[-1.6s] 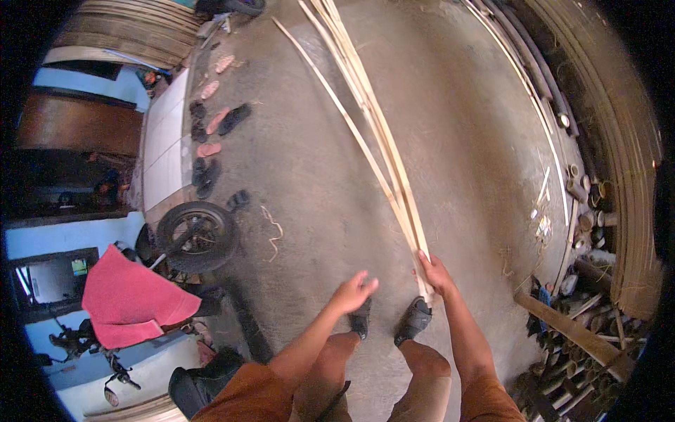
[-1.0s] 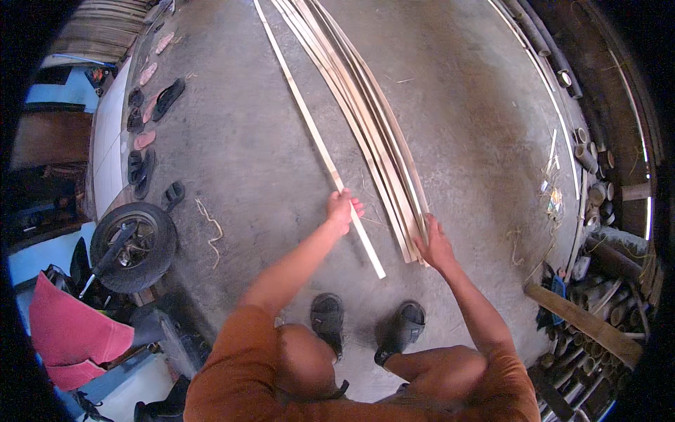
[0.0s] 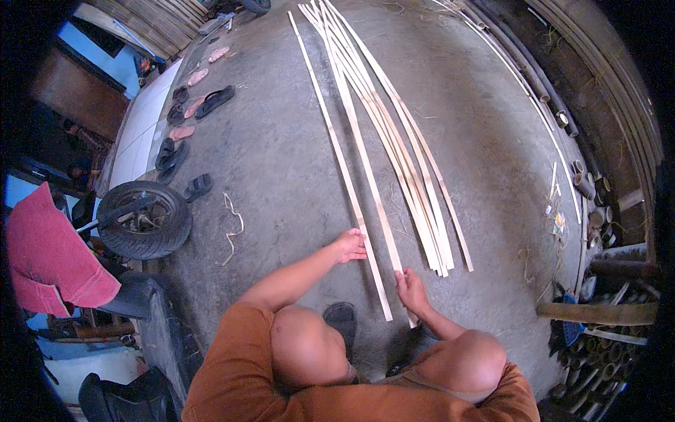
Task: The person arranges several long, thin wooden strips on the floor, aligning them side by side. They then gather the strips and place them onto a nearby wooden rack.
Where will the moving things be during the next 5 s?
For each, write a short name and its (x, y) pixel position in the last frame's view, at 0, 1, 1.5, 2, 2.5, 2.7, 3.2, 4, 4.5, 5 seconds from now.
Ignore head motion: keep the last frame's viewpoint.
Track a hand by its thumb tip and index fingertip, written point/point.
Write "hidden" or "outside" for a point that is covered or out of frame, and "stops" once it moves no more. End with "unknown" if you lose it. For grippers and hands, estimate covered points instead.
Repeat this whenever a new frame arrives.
long pale wooden strip: (364, 158) (361, 162) (351, 168) (346, 162) stops
left hand: (366, 236)/(366, 237) (378, 242)/(378, 224) (371, 228)/(360, 207) (369, 241)/(365, 217) (377, 243)/(365, 216) (377, 240)/(366, 213) (378, 243)/(370, 215) (382, 248)/(377, 222) unknown
right hand: (397, 274)/(399, 276) (394, 269)/(397, 271) (379, 277)/(384, 278) (423, 250)/(433, 243) (411, 265)/(411, 259) (402, 279)/(405, 270) (395, 275)/(397, 260) (441, 240)/(447, 232) (407, 276)/(410, 265) (393, 285)/(395, 272)

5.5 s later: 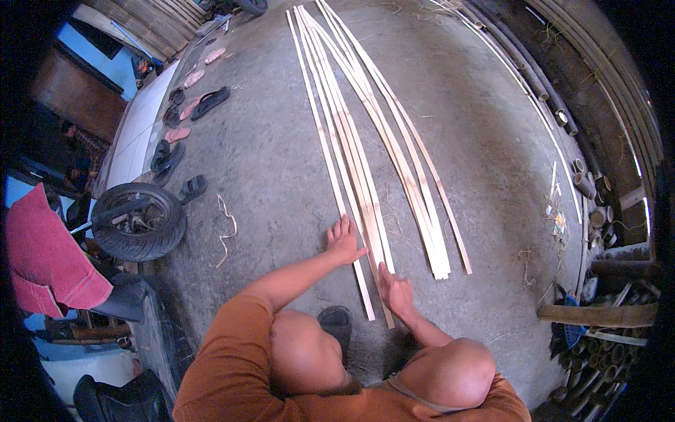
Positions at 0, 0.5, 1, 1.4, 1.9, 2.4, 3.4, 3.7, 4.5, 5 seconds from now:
long pale wooden strip: hidden hidden (386, 154) (376, 158) (362, 153) (366, 163) stops
left hand: (366, 251)/(351, 220) (366, 250)/(368, 222) (380, 254)/(379, 228) (378, 253)/(378, 228) (365, 242)/(361, 218) (358, 249)/(343, 224) (349, 233)/(343, 219) (355, 228)/(348, 214) (345, 230)/(334, 219) (338, 223)/(327, 211)
right hand: (385, 283)/(383, 264) (421, 257)/(428, 250) (418, 258)/(420, 247) (409, 281)/(411, 270) (391, 287)/(392, 280) (378, 288)/(380, 274) (377, 284)/(380, 272) (378, 290)/(381, 277) (381, 297)/(380, 281) (377, 291)/(380, 275)

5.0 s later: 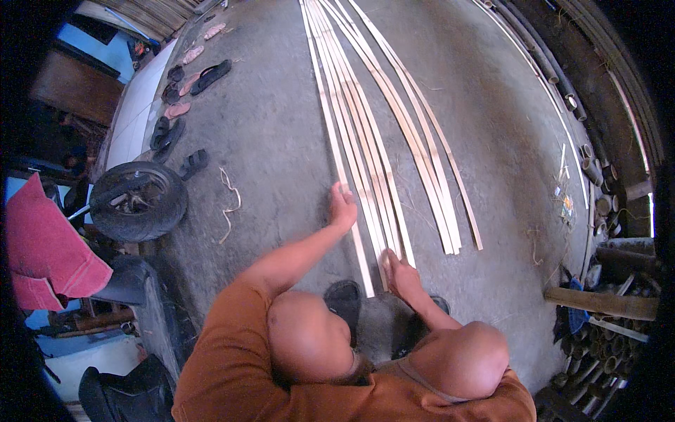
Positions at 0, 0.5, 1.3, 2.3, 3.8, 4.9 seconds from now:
long pale wooden strip: (332, 135) (346, 140) (340, 137) stops
wide pale wooden strip: hidden hidden hidden (421, 151) (401, 148) (398, 145)
left hand: (349, 194)/(337, 182) (341, 194)/(337, 190) (370, 226)/(365, 199) (396, 224)/(388, 195) (404, 200)/(390, 183) (403, 218)/(410, 199)
right hand: (388, 266)/(391, 249) (380, 263)/(381, 261) (393, 256)/(396, 241) (441, 238)/(453, 223) (421, 242)/(420, 232) (426, 241)/(431, 228)

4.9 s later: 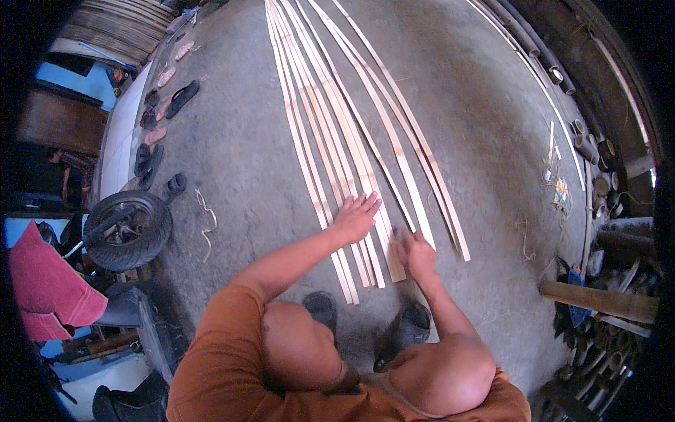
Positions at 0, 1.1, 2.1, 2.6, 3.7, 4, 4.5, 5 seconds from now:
long pale wooden strip: (374, 148) (344, 136) (314, 145) hidden hidden hidden hidden hidden
left hand: (373, 222)/(379, 200) (367, 216)/(367, 195) (335, 225)/(326, 201) (331, 222)/(327, 202) (319, 205)/(316, 203) (329, 202)/(321, 199) (319, 207)/(317, 197) (321, 211)/(316, 202)
right hand: (398, 244)/(403, 229) (385, 247)/(388, 232) (353, 267)/(351, 249) (346, 273)/(346, 255) (340, 271)/(344, 258) (347, 274)/(351, 261) (342, 271)/(343, 251) (344, 276)/(341, 255)

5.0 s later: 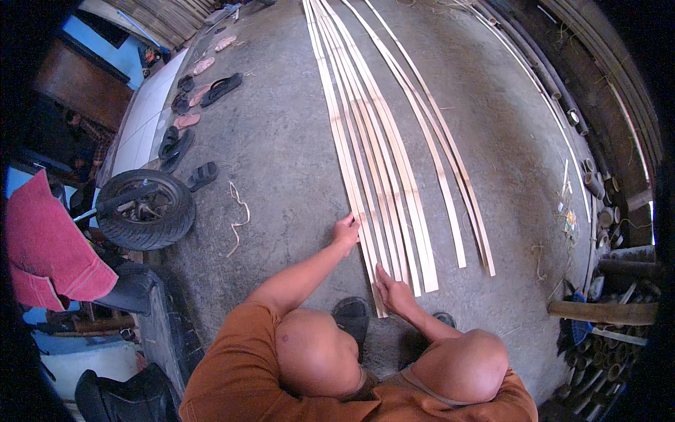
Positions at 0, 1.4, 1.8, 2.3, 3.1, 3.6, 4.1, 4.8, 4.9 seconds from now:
wide pale wooden strip: (435, 153) (435, 153) (435, 153) (435, 153) (416, 154) (402, 151) (356, 152) (361, 156) (356, 157)
left hand: (360, 221)/(354, 212) (344, 212)/(340, 207) (349, 219)/(342, 206) (350, 216)/(339, 203) (417, 237)/(411, 211) (415, 236)/(413, 211) unknown
right hand: (378, 286)/(378, 265) (363, 280)/(367, 263) (361, 284)/(362, 268) (437, 240)/(441, 228) (444, 249)/(445, 246) (436, 253)/(439, 240) (390, 272)/(393, 255) (389, 279)/(395, 259) (385, 282)/(391, 261)

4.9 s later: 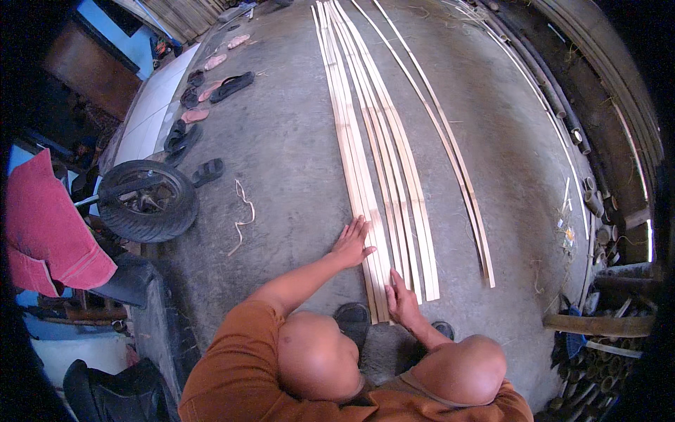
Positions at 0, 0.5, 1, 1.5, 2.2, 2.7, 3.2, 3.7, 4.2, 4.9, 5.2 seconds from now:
long pale wooden strip: (455, 165) (455, 165) (455, 165) (463, 176) (369, 159) (364, 160) stops
left hand: (373, 248)/(365, 222) (347, 225)/(342, 215) (352, 228)/(344, 214) (365, 229)/(352, 209) (374, 247)/(367, 222) (374, 250)/(368, 224) (378, 242)/(371, 217) (404, 237)/(397, 212) (403, 238)/(398, 211) (396, 241)/(391, 218) (397, 240)/(400, 220)
right hand: (387, 289)/(394, 268) (368, 289)/(371, 274) (398, 279)/(398, 273) (479, 258)/(487, 248) (393, 289)/(396, 277) (390, 287)/(393, 271) (405, 271)/(407, 255) (422, 273)/(423, 257) (421, 272)/(422, 257) (412, 279)/(411, 262) (409, 274)/(409, 259)

